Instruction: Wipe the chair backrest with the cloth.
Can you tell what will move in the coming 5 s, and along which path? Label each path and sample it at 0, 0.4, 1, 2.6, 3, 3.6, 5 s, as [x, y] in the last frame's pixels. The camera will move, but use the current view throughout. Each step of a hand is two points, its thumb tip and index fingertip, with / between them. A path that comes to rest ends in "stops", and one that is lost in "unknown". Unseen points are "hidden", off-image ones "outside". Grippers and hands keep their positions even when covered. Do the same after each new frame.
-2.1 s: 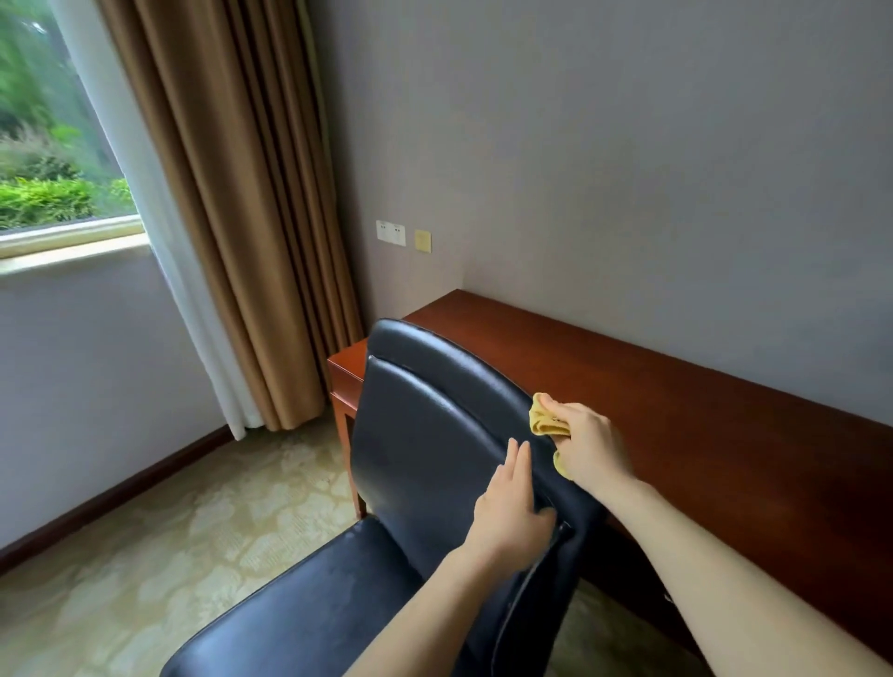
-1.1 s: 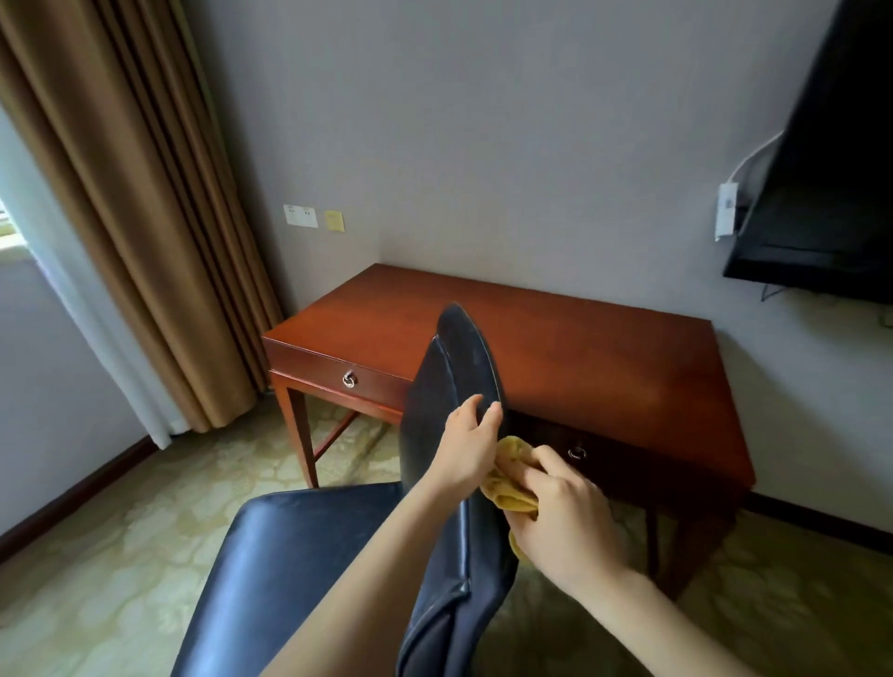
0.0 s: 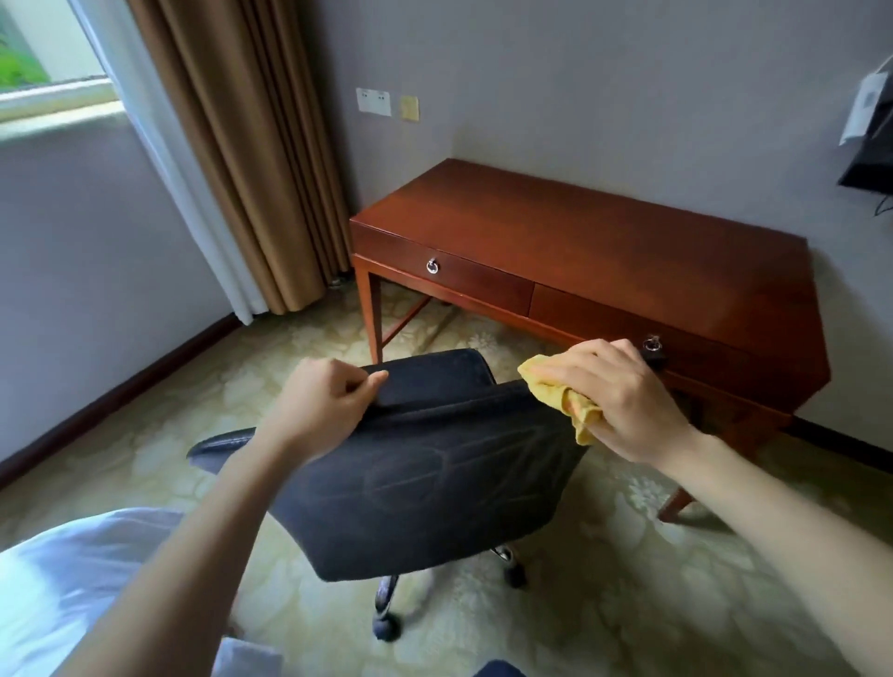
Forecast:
yellow cloth: [561, 392] [534, 412] [438, 439] [172, 372] [384, 459] [399, 462] [152, 348]
black swivel office chair: [426, 482] [374, 481] [233, 465] [188, 474] [260, 443] [236, 452] [167, 482]
left hand: [383, 365]/[365, 407] [291, 378]/[275, 408] [202, 351]/[166, 362] [126, 312]/[162, 279] unknown
right hand: [559, 389]/[534, 365] [510, 408]/[484, 390] [422, 425]/[420, 413] [178, 377]/[169, 338] [362, 451]/[401, 421] [386, 432]/[407, 444] [173, 367]/[115, 333]

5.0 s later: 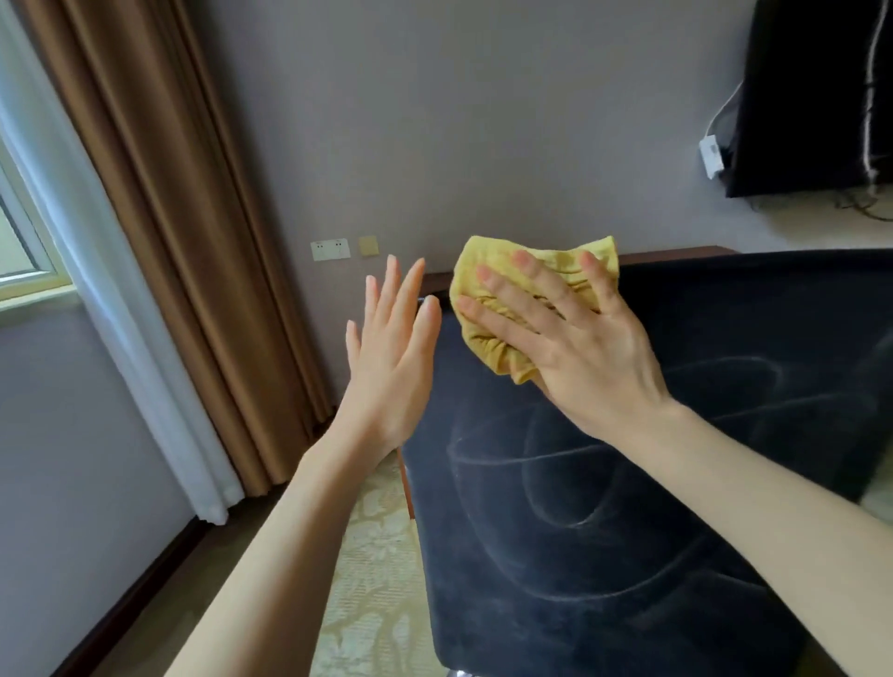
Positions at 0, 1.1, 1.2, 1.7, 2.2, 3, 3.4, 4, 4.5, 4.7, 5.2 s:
yellow cloth: [519, 296] [513, 350] [526, 351] [808, 268] [491, 284] [526, 388] [632, 323] [564, 410] [696, 364] [666, 312] [571, 433]
black swivel office chair: [614, 475] [660, 462] [666, 450] [631, 469] [584, 488] [595, 437] [606, 455] [630, 441] [615, 459] [606, 458] [618, 437]
left hand: [430, 294]/[420, 252] [445, 285]/[484, 270] [440, 292]/[469, 266] [427, 302]/[464, 270] [324, 320]/[354, 289] [448, 353]/[431, 287] [471, 346]/[468, 275] [487, 355]/[440, 286] [468, 355]/[417, 284] [451, 349]/[400, 280] [566, 383]/[538, 297]
right hand: [527, 330]/[467, 290] [487, 381]/[452, 352] [524, 380]/[478, 364] [750, 300]/[773, 235] [440, 305]/[420, 260] [516, 428]/[468, 409] [590, 368]/[559, 326] [555, 449]/[513, 423] [689, 382]/[628, 369] [638, 336]/[595, 323] [555, 458]/[528, 454]

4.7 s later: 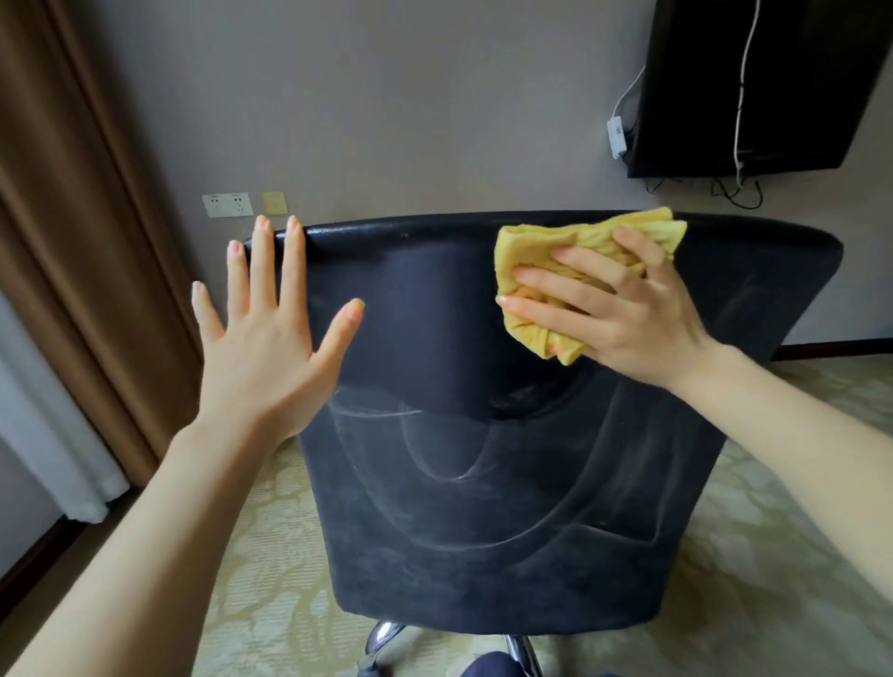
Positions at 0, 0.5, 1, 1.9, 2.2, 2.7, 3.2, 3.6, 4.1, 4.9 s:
yellow cloth: [575, 265] [484, 393] [579, 364] [503, 407] [593, 451] [621, 254] [545, 356] [581, 448] [657, 306] [541, 431]
black swivel office chair: [516, 412] [528, 392] [514, 413] [501, 381] [494, 428] [512, 426] [489, 437] [476, 428] [490, 427] [487, 412]
left hand: [353, 300]/[291, 220] [478, 336]/[449, 242] [507, 292]/[499, 209] [456, 269]/[426, 197] [427, 258]/[395, 198] [487, 242]/[472, 186] [483, 254]/[471, 208] [482, 258]/[468, 210] [485, 255]/[465, 204] [481, 262]/[461, 205]
right hand: [548, 291]/[508, 276] [467, 418]/[442, 416] [589, 380]/[548, 380] [508, 440]/[481, 429] [615, 483]/[569, 470] [622, 274]/[560, 263] [507, 394]/[475, 358] [585, 474]/[546, 459] [659, 326]/[606, 327] [528, 464]/[514, 467]

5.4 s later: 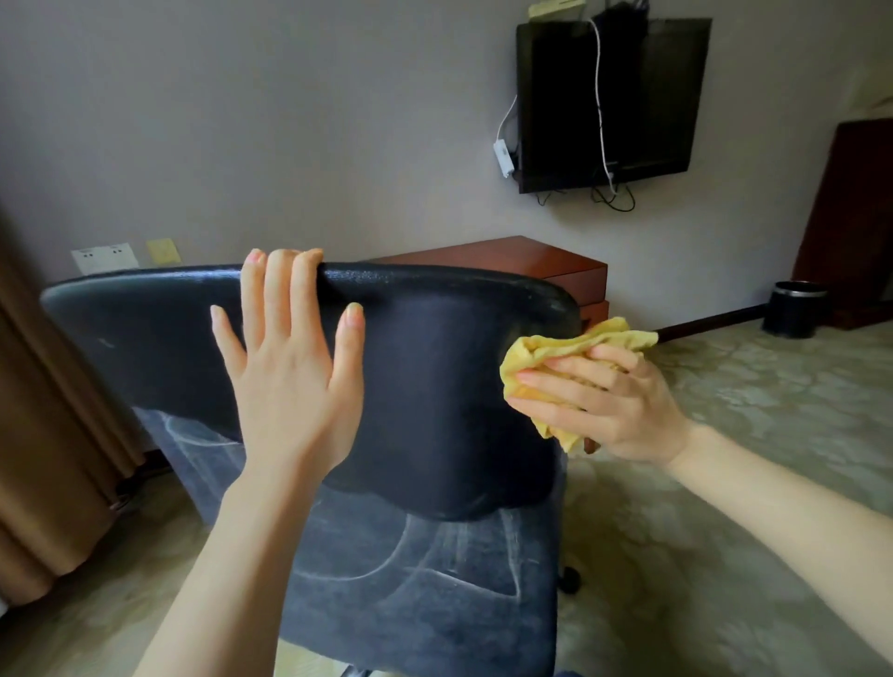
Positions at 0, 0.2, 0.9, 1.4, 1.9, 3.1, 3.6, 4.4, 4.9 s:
yellow cloth: [561, 363] [526, 293] [456, 417] [537, 317] [469, 289] [543, 363] [415, 407] [534, 413] [368, 376]
black swivel office chair: [384, 454] [380, 452] [373, 457] [372, 450] [380, 450] [371, 455] [359, 478] [367, 458] [368, 479]
left hand: [341, 306]/[315, 256] [338, 303]/[315, 254] [319, 297]/[311, 249] [332, 302]/[316, 256] [328, 302]/[314, 255] [339, 305]/[311, 254] [338, 310]/[310, 253] [348, 319]/[313, 247] [316, 378]/[279, 295]
right hand: [541, 379]/[511, 380] [508, 323]/[476, 314] [454, 453]/[430, 446] [530, 333]/[486, 312] [442, 321]/[394, 309] [540, 388]/[493, 383] [380, 435]/[357, 422] [539, 430]/[501, 431] [348, 427]/[307, 390]

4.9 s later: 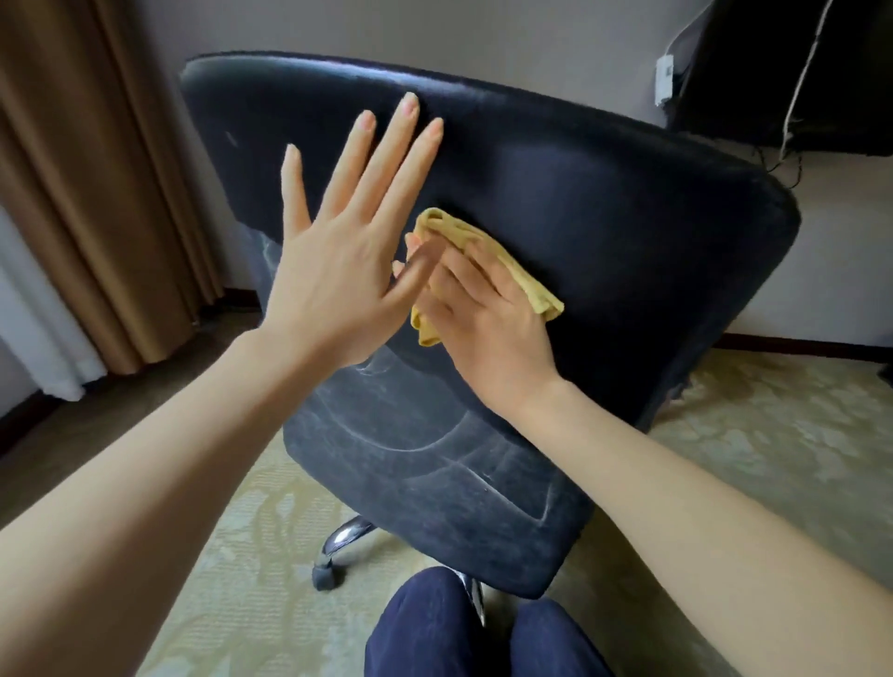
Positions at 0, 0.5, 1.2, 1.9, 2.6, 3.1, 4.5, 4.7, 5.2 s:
yellow cloth: [472, 254] [450, 364] [556, 396] [407, 313] [459, 378] [405, 256] [372, 288] [389, 315] [465, 387]
black swivel office chair: [446, 356] [459, 311] [464, 320] [485, 313] [487, 305] [483, 351] [493, 304] [476, 295] [505, 312]
left hand: [430, 230]/[419, 117] [329, 339]/[292, 266] [278, 258]/[179, 174] [291, 295]/[264, 236] [321, 323]/[267, 237] [310, 370]/[263, 246] [306, 406]/[300, 279] [308, 399]/[309, 281] [339, 396]/[317, 289]
right hand: [436, 302]/[406, 250] [433, 388]/[402, 371] [537, 420]/[518, 389] [392, 327]/[366, 304] [498, 395]/[450, 391] [407, 282]/[386, 289] [368, 314]/[326, 296] [364, 352]/[325, 333] [464, 413]/[429, 411]

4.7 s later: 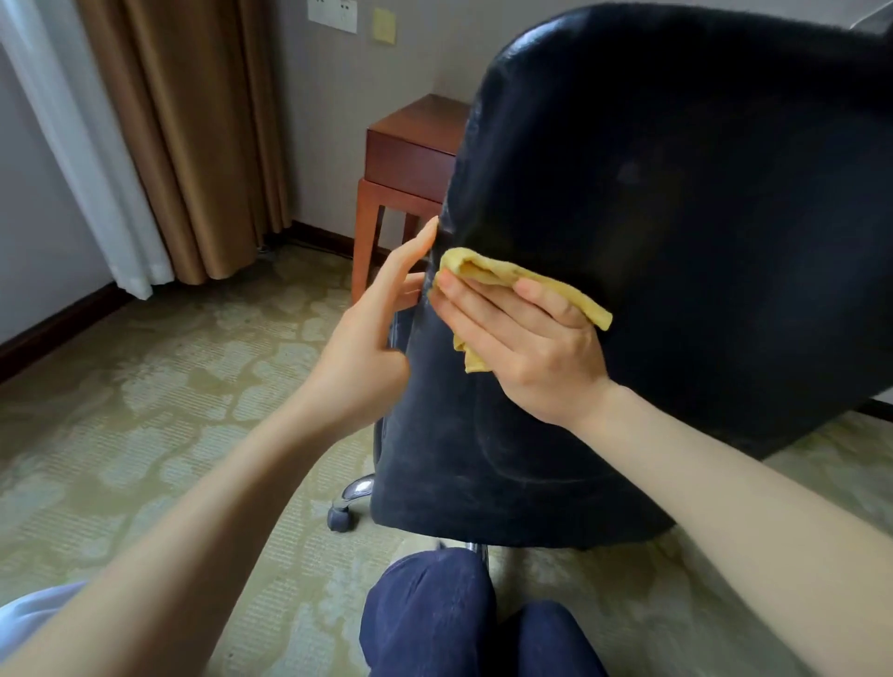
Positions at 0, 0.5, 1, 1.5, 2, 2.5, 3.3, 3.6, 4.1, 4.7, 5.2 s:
yellow cloth: [508, 285] [557, 382] [703, 136] [479, 321] [500, 386] [577, 249] [453, 370] [501, 401] [569, 273] [509, 406] [554, 483]
black swivel office chair: [621, 286] [637, 312] [646, 341] [640, 311] [639, 318] [712, 324] [615, 307] [619, 309] [630, 409] [598, 299] [629, 298]
left hand: [401, 356]/[434, 227] [430, 360]/[448, 238] [449, 375]/[466, 255] [403, 402]/[428, 308] [401, 419]/[388, 327] [424, 442]/[432, 343] [352, 430]/[360, 343] [393, 411]/[401, 304] [406, 419]/[424, 312] [402, 400]/[398, 299] [450, 489]/[462, 462]
right hand: [468, 319]/[436, 289] [550, 409]/[511, 398] [650, 181]/[622, 140] [437, 342]/[410, 315] [494, 424]/[451, 409] [567, 286]/[534, 259] [435, 388]/[403, 371] [515, 425]/[477, 414] [558, 292]/[517, 274] [484, 425]/[458, 408] [541, 490]/[509, 480]

